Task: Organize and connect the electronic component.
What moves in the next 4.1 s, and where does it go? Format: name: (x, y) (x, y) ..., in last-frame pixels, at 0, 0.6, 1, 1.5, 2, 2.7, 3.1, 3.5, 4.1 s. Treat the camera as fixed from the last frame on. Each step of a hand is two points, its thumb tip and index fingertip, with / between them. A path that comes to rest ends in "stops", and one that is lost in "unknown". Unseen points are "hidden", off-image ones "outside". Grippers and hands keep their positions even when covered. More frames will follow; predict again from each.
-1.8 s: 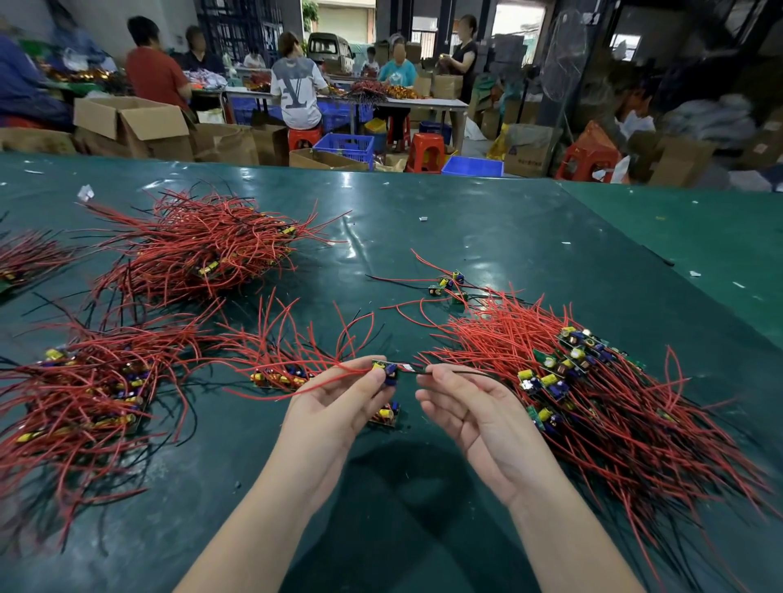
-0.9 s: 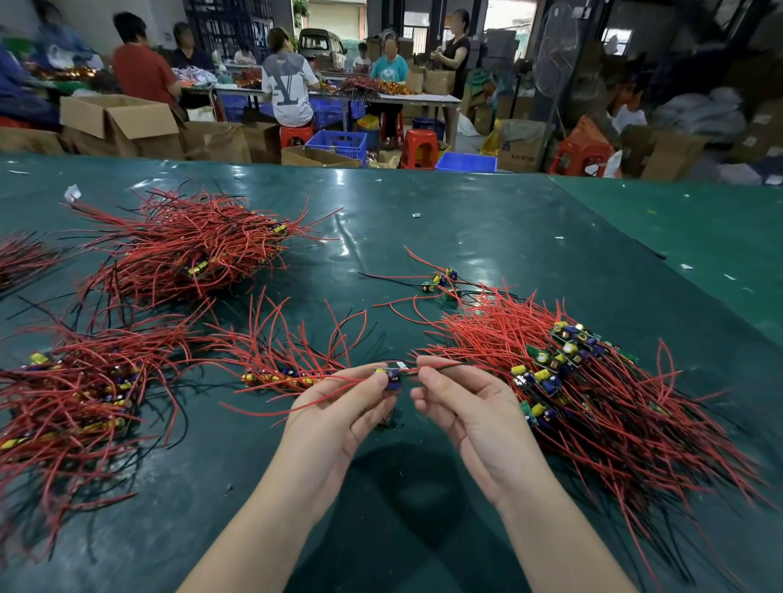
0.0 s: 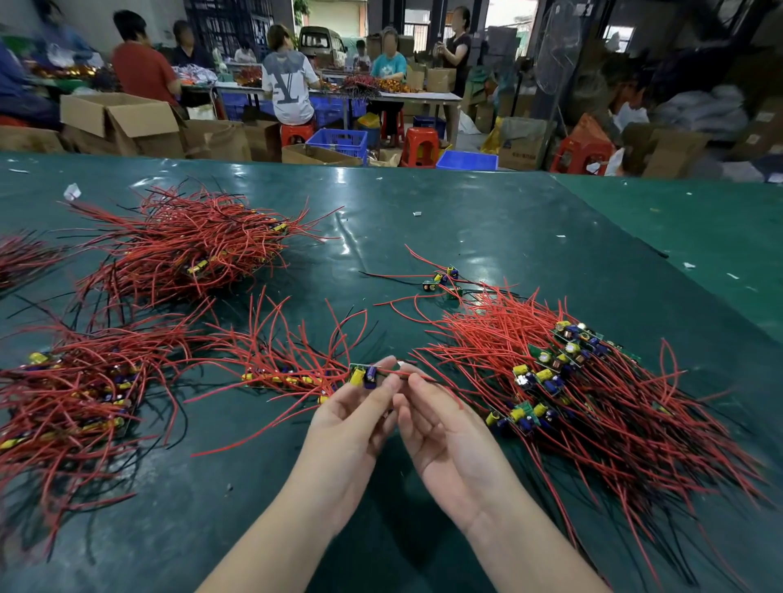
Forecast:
small circuit board with red and black wires: (363, 377) (348, 366) (338, 381) (350, 386) (392, 425) (314, 367) (327, 365) (321, 365) (339, 362)
left hand: (393, 384)/(404, 365) (376, 373)/(390, 361) (382, 381)/(399, 368) (393, 380)/(402, 363) (423, 403)/(432, 372) (360, 371)/(370, 356) (372, 373)/(380, 361) (361, 369)/(371, 361) (379, 378)/(388, 367)
right hand: (407, 384)/(388, 370) (407, 383)/(395, 377) (404, 388)/(388, 374) (411, 378)/(400, 373) (420, 375)/(407, 363) (407, 400)/(404, 374) (409, 417)/(388, 403) (406, 403)/(400, 405) (393, 416)/(390, 406)

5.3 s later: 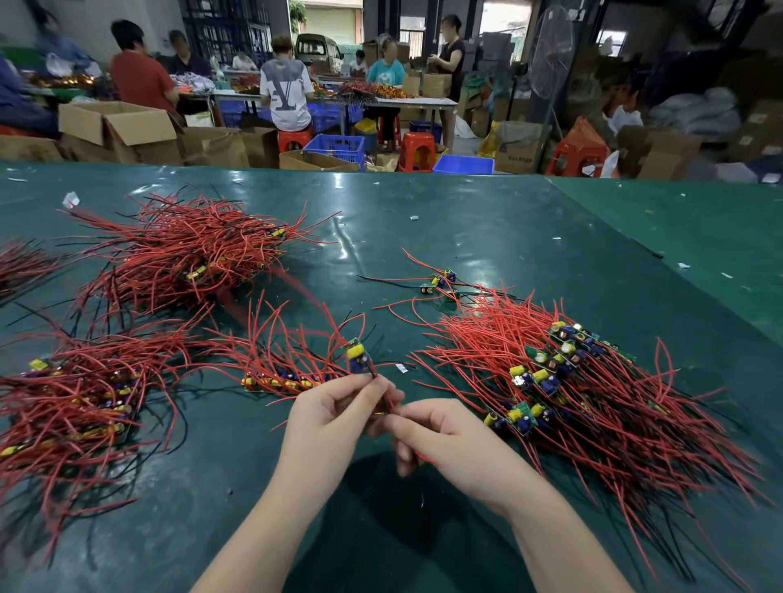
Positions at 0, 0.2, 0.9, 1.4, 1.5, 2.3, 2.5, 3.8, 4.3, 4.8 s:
small circuit board with red and black wires: (357, 358) (362, 352) (342, 357) (354, 362) (360, 361) (340, 357) (332, 356) (319, 356) (326, 360) (326, 357)
left hand: (381, 384)/(397, 396) (373, 381)/(393, 393) (358, 373)/(376, 377) (371, 383)/(387, 386) (374, 382)/(386, 387) (357, 374)/(370, 380) (349, 373)/(364, 378) (335, 369)/(349, 374) (342, 376)/(354, 381) (344, 371)/(360, 379)
right hand: (385, 420)/(373, 440) (379, 425)/(384, 455) (370, 432)/(370, 461) (373, 433)/(356, 448) (373, 434)/(357, 450) (362, 448)/(346, 458) (358, 459)/(341, 474) (352, 467)/(338, 485) (348, 452)/(331, 471) (349, 454)/(330, 474)

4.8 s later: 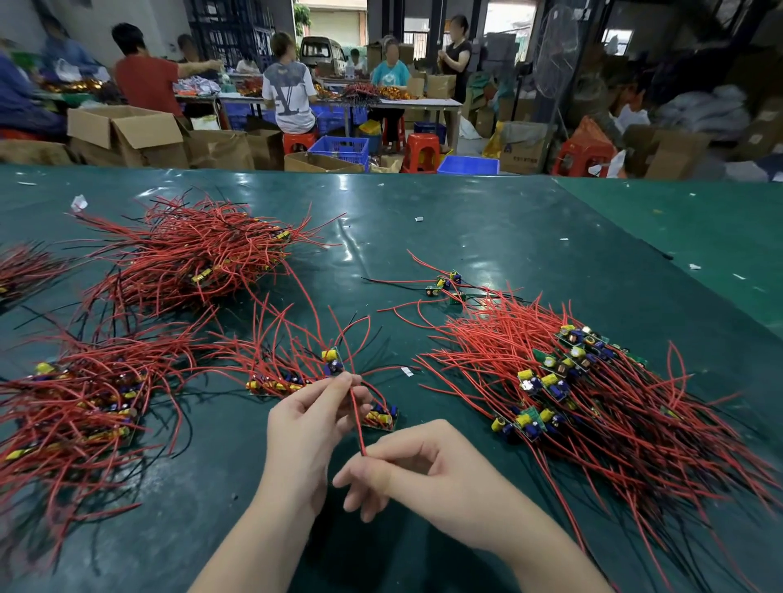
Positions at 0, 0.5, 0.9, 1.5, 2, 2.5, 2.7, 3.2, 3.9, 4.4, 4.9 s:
small circuit board with red and black wires: (332, 361) (351, 378) (331, 374) (334, 379) (326, 366) (339, 377) (341, 375) (404, 408) (403, 410) (398, 416) (394, 420)
left hand: (349, 375)/(366, 384) (373, 374)/(388, 399) (331, 355)/(349, 364) (336, 357)/(356, 373) (324, 352)/(335, 359) (336, 365)/(349, 372) (337, 364)/(348, 369) (404, 398)/(414, 409) (384, 384)/(408, 376) (377, 384)/(395, 374) (367, 380)/(383, 358)
right hand: (355, 460)/(336, 481) (391, 427)/(360, 445) (436, 396)/(416, 425) (420, 479)/(433, 515) (430, 440)/(432, 478) (432, 462)/(450, 498) (431, 458)/(440, 494) (386, 418)/(374, 433) (384, 420)/(370, 418) (375, 425)/(361, 427) (379, 432)/(363, 433)

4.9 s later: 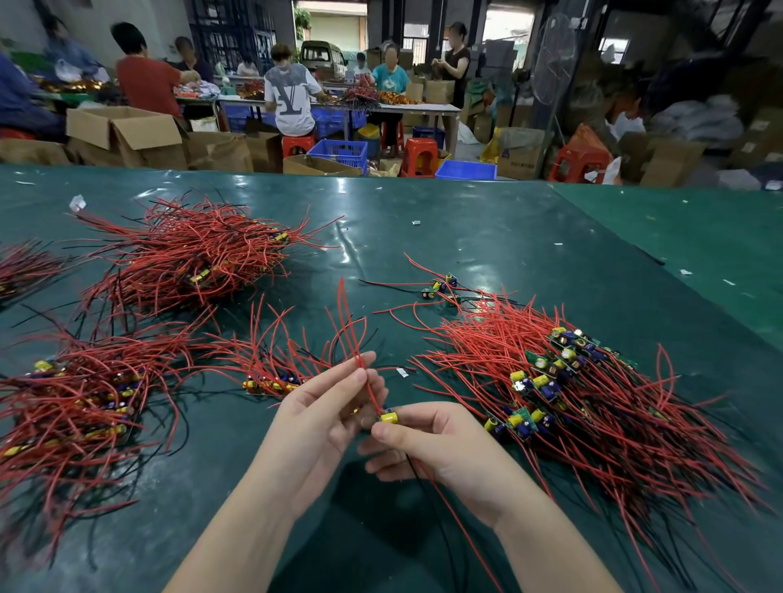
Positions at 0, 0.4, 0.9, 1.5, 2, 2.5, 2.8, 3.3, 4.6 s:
small circuit board with red and black wires: (388, 418) (387, 420) (391, 424) (394, 427) (410, 423) (413, 429) (419, 429) (424, 439) hidden
left hand: (362, 379)/(378, 358) (353, 375)/(365, 364) (338, 366)/(351, 355) (319, 359)/(331, 351) (313, 366)/(314, 358) (316, 360)/(328, 364) (310, 358)/(320, 364) (305, 357)/(316, 364) (343, 386)/(343, 379)
right hand: (373, 429)/(357, 430) (369, 432)/(362, 434) (376, 433)/(368, 437) (380, 441)/(372, 443) (399, 439)/(395, 445) (402, 442)/(402, 455) (409, 443)/(406, 448) (413, 455)/(400, 459) (480, 358)/(475, 340)

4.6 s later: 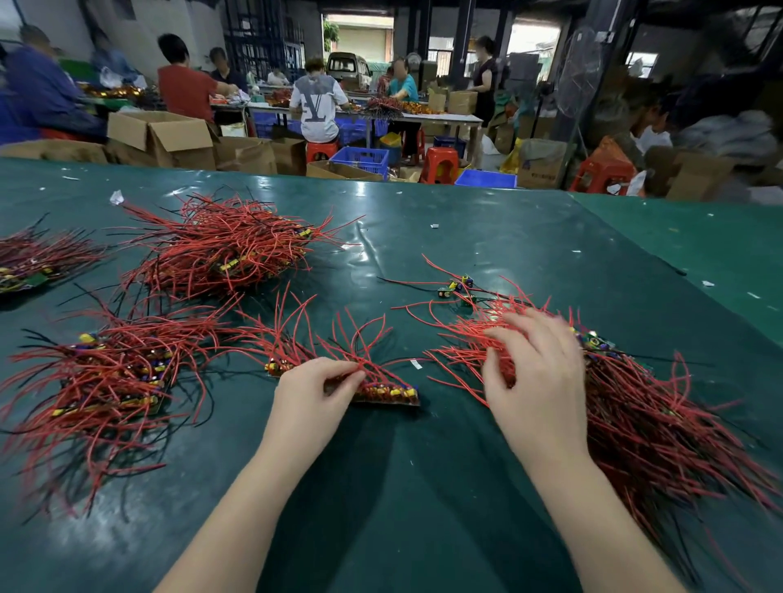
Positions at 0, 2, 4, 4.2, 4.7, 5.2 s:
strip of joined wired circuit boards: (382, 393) (400, 395) (358, 380) (326, 371) hidden hidden
small circuit board with red and black wires: hidden (433, 396) (450, 389) (464, 373) (443, 382) (433, 386)
left hand: (360, 373)/(360, 367) (419, 411)/(419, 403) (376, 374)/(379, 368) (350, 362)/(336, 350) (414, 379)/(422, 358) (434, 398)/(427, 387)
right hand: (495, 351)/(490, 333) (435, 411)/(429, 395) (452, 399)/(441, 381) (466, 380)/(458, 365) (450, 381)/(435, 380) (443, 385)/(431, 376)

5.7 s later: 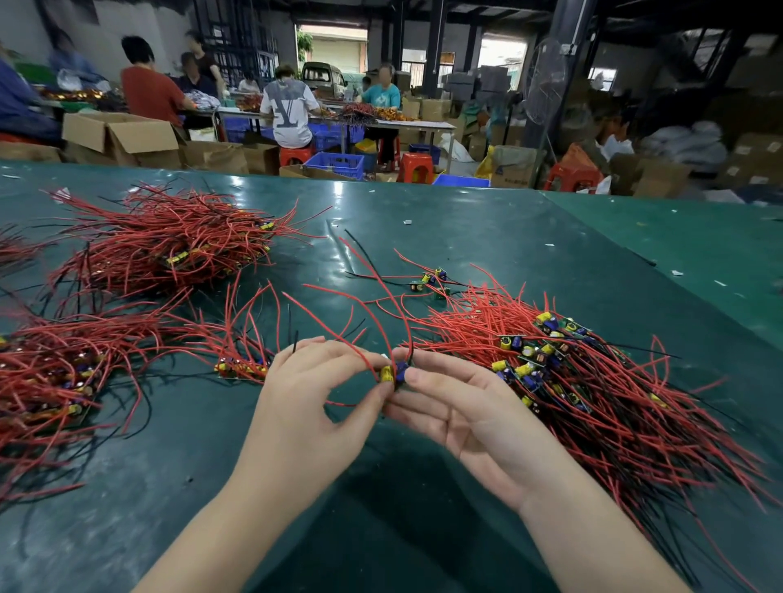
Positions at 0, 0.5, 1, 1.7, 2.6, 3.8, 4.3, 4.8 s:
left hand: (388, 385)/(393, 365) (387, 372)/(389, 370) (380, 359)/(372, 366) (391, 375)/(394, 352) (375, 355)/(380, 343) (363, 353)/(376, 338) (365, 352)/(389, 343) (361, 355)/(379, 346)
right hand: (404, 379)/(386, 357) (397, 393)/(382, 366) (406, 375)/(387, 351) (411, 367)/(394, 346) (387, 397)/(384, 376) (401, 384)/(402, 371) (385, 396)/(382, 386) (383, 402)/(387, 389)

